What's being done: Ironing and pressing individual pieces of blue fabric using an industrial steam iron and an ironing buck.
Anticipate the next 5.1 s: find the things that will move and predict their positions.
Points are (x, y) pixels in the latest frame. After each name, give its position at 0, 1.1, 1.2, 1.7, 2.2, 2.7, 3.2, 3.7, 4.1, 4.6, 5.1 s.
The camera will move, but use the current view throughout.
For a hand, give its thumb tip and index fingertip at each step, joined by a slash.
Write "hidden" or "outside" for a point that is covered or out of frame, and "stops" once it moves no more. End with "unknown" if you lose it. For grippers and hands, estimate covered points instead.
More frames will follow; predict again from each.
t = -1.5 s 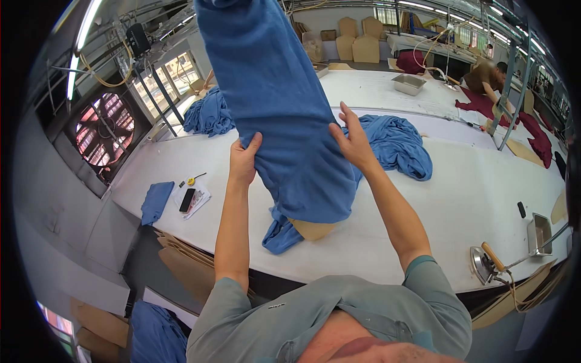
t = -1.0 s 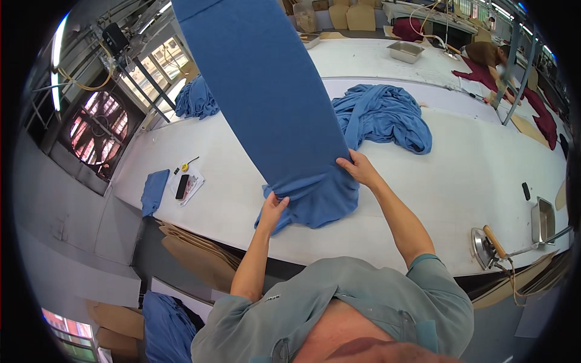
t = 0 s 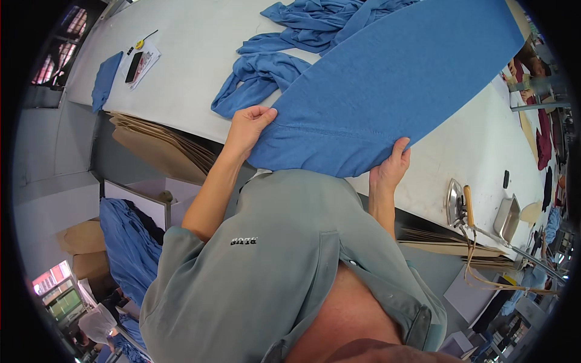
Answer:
blue long-sleeved sweater: (359, 100) (307, 90) (309, 103) (341, 113) (347, 117) (337, 120) (344, 115) (341, 114) (318, 112) (301, 112) (264, 108)
flat wooden sleeve board: hidden (459, 123) (454, 136) (454, 146) (452, 138) (451, 139) (454, 138) (451, 145) (456, 145) stops
steam iron with wooden handle: (458, 204) (458, 204) (458, 204) (458, 204) (458, 204) (458, 204) (458, 204) (458, 204) (458, 204) (433, 200) (296, 112)
left hand: (273, 112)/(278, 114) (241, 47)/(239, 50) (256, 62)/(254, 63) (264, 92)/(255, 80) unknown
right hand: (407, 138)/(397, 131) (293, 127)/(282, 135) (306, 137)/(296, 147) (440, 131)/(444, 137) (456, 142)/(456, 148) (452, 140)/(452, 152) (452, 140)/(455, 152) (444, 155)/(446, 158) (464, 178)/(472, 183) (435, 202)/(440, 207) (303, 115)/(318, 112)

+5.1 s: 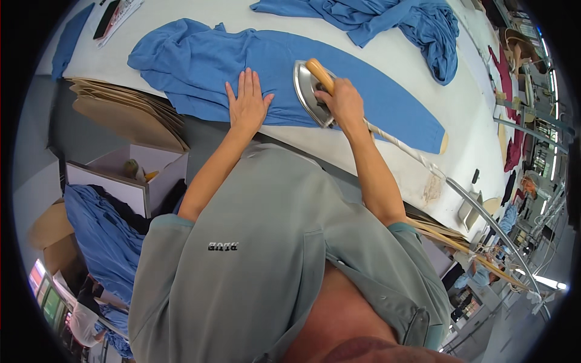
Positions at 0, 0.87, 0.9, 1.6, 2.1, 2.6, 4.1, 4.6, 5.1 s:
blue long-sleeved sweater: (272, 77) (303, 87) (293, 88) (326, 72) (278, 98) (240, 105) (256, 97) (315, 96) (368, 129)
flat wooden sleeve board: (445, 143) hidden hidden (458, 152) (444, 154) (432, 156) stops
steam iron with wooden handle: (315, 91) (441, 141) (440, 139) (428, 194) (416, 163) (278, 108) (307, 86) (251, 125) (377, 154)
left hand: (270, 95)/(253, 75) (218, 87)/(207, 79) (211, 89)/(200, 84) (193, 20)/(205, 30) (182, 81)/(176, 71) (234, 85)/(243, 68) (234, 76)/(232, 63) (311, 55)/(307, 41) (404, 151)/(416, 150)
right hand: (320, 94)/(334, 94) (432, 133)/(434, 140) (436, 136)/(438, 144) (431, 191)/(430, 198) (417, 160)/(420, 166) (288, 105)/(300, 98) (305, 77)/(314, 77) (235, 111)/(234, 109) (336, 120)/(336, 119)

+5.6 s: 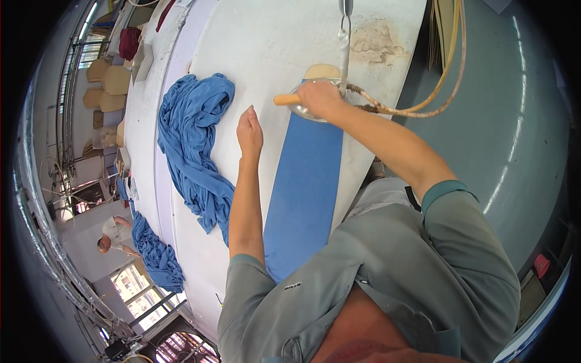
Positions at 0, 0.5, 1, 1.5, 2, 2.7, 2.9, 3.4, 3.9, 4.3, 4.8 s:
blue long-sleeved sweater: (304, 191) (313, 177) (300, 224) (302, 193) (307, 210) (262, 269) (262, 288) (212, 297) (229, 234) (266, 205) (248, 241)
flat wooden sleeve board: (322, 72) (322, 72) (322, 72) (322, 72) (313, 89) (292, 128) (259, 227) (170, 218) (249, 260) (308, 246) (244, 341)
steam iron with wooden handle: (313, 100) (339, 90) (264, 199) (285, 261) (303, 118) (362, 107) stops
left hand: (257, 109)/(257, 105) (297, 108)/(287, 97) (263, 274)/(261, 269) (298, 291)/(294, 287) (319, 276)/(304, 270) (273, 288)/(266, 289) (248, 282)/(242, 283) (177, 301)/(172, 306) (224, 261)/(211, 272) (303, 258)/(305, 259) outside/(262, 362)
right hand: (309, 95)/(312, 96) (344, 84)/(350, 78) (280, 165)/(279, 158) (305, 245)/(300, 240) (317, 87)/(329, 76) (299, 201)/(269, 185) (271, 218)/(258, 213) (175, 195)/(167, 199) (245, 175)/(237, 176) (334, 150)/(307, 138) (299, 302)/(267, 303)

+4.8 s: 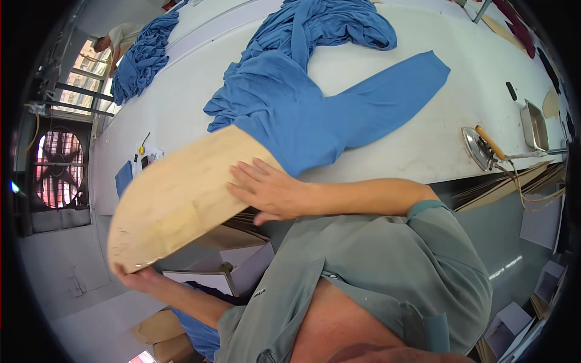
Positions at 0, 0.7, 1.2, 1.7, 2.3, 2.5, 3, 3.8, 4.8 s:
blue long-sleeved sweater: (300, 118) (274, 99) (274, 97) (175, 145) (160, 68) outside (289, 45) (264, 83) (257, 136)
flat wooden sleeve board: (186, 195) (469, 123) (410, 161) (316, 82) (316, 109) (343, 101) (253, 30) hidden hidden
left hand: (124, 256)/(125, 242) (304, 99)/(298, 101) (288, 132)/(287, 125) (206, 181)/(194, 169) (89, 67)/(86, 61) unknown
right hand: (258, 218)/(233, 185) (487, 188)/(493, 174) (445, 202)/(441, 190) (289, 129)/(275, 134) (325, 45)/(330, 30) unknown

